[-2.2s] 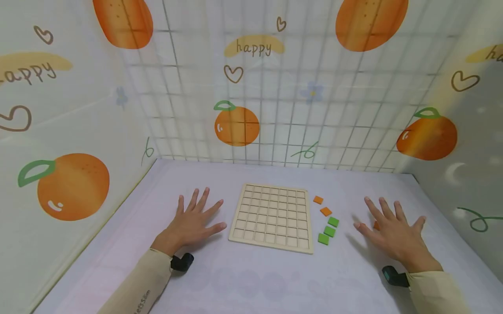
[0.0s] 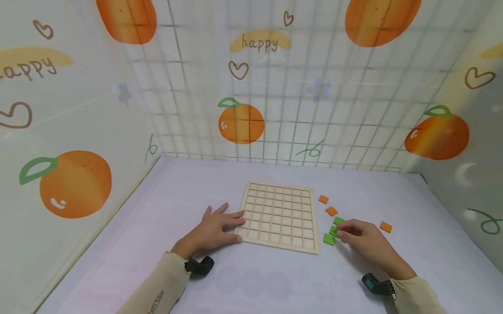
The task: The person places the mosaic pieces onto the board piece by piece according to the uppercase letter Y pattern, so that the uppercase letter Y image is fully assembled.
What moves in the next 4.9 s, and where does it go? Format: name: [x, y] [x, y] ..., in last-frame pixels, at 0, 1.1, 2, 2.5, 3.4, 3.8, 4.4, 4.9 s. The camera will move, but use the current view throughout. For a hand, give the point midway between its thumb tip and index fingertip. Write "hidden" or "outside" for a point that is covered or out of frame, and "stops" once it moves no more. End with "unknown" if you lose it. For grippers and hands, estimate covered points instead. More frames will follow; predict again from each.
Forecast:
green square mosaic tile: [329, 239] [328, 238] [331, 237] [332, 236] [330, 231] [325, 228] [309, 220] [299, 218]
right hand: [333, 230] [327, 239] [330, 239] [331, 234] [328, 228] [322, 223] [306, 219] [298, 217]

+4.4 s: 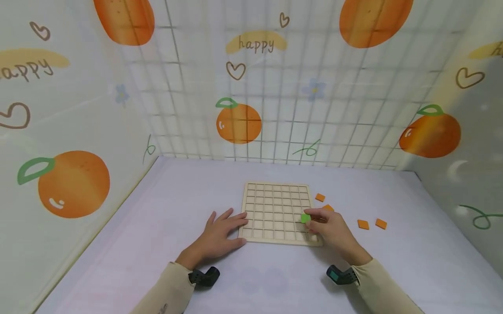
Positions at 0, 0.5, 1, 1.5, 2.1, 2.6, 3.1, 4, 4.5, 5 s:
green square mosaic tile: [306, 218] [297, 216] [288, 216] [283, 219] [283, 223] stops
right hand: [303, 217] [295, 215] [285, 215] [280, 220] stops

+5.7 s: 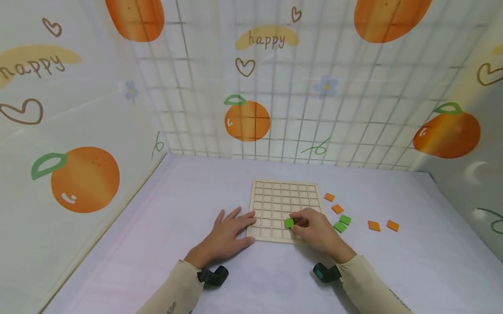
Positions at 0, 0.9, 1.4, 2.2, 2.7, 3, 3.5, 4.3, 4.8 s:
right hand: [288, 223] [288, 224] [288, 224] [319, 216] [343, 217] [343, 221] [341, 224] [337, 225] [336, 225]

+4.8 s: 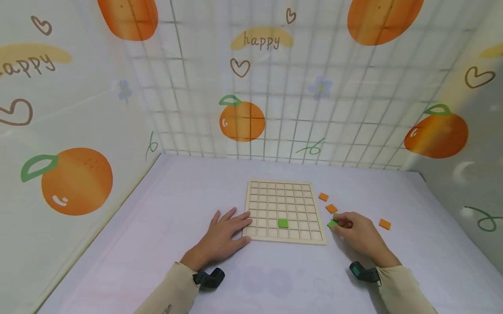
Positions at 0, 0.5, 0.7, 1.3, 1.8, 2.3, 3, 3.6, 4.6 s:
green square mosaic tile: [332, 225] [333, 225] [333, 226] [333, 226] [333, 225] [337, 221] [337, 217] [337, 216] [329, 216]
right hand: [330, 224] [329, 224] [330, 225] [332, 228] [332, 225] [335, 218] [336, 214] [334, 213] [327, 213]

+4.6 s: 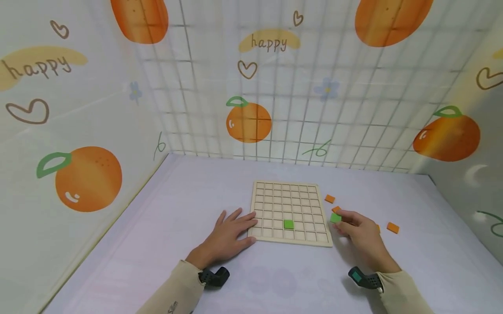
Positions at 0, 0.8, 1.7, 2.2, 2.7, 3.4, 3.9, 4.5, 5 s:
green square mosaic tile: [336, 218] [324, 213] [303, 208] [299, 209] [294, 209] [292, 211] [291, 214] stops
right hand: [333, 215] [322, 211] [300, 207] [296, 208] [291, 208] [288, 211] stops

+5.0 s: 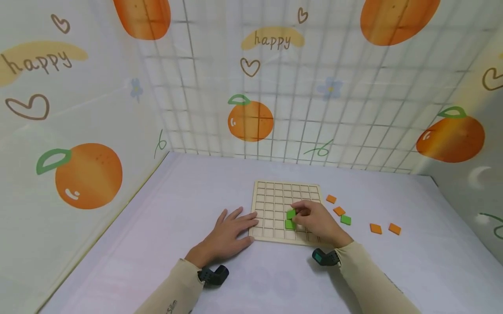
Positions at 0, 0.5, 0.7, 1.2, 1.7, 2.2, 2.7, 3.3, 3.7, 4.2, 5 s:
right hand: [289, 213] [290, 213] [289, 213] [288, 213] [288, 214] [288, 213] [289, 212] [292, 210] [294, 209] [319, 206] [354, 209]

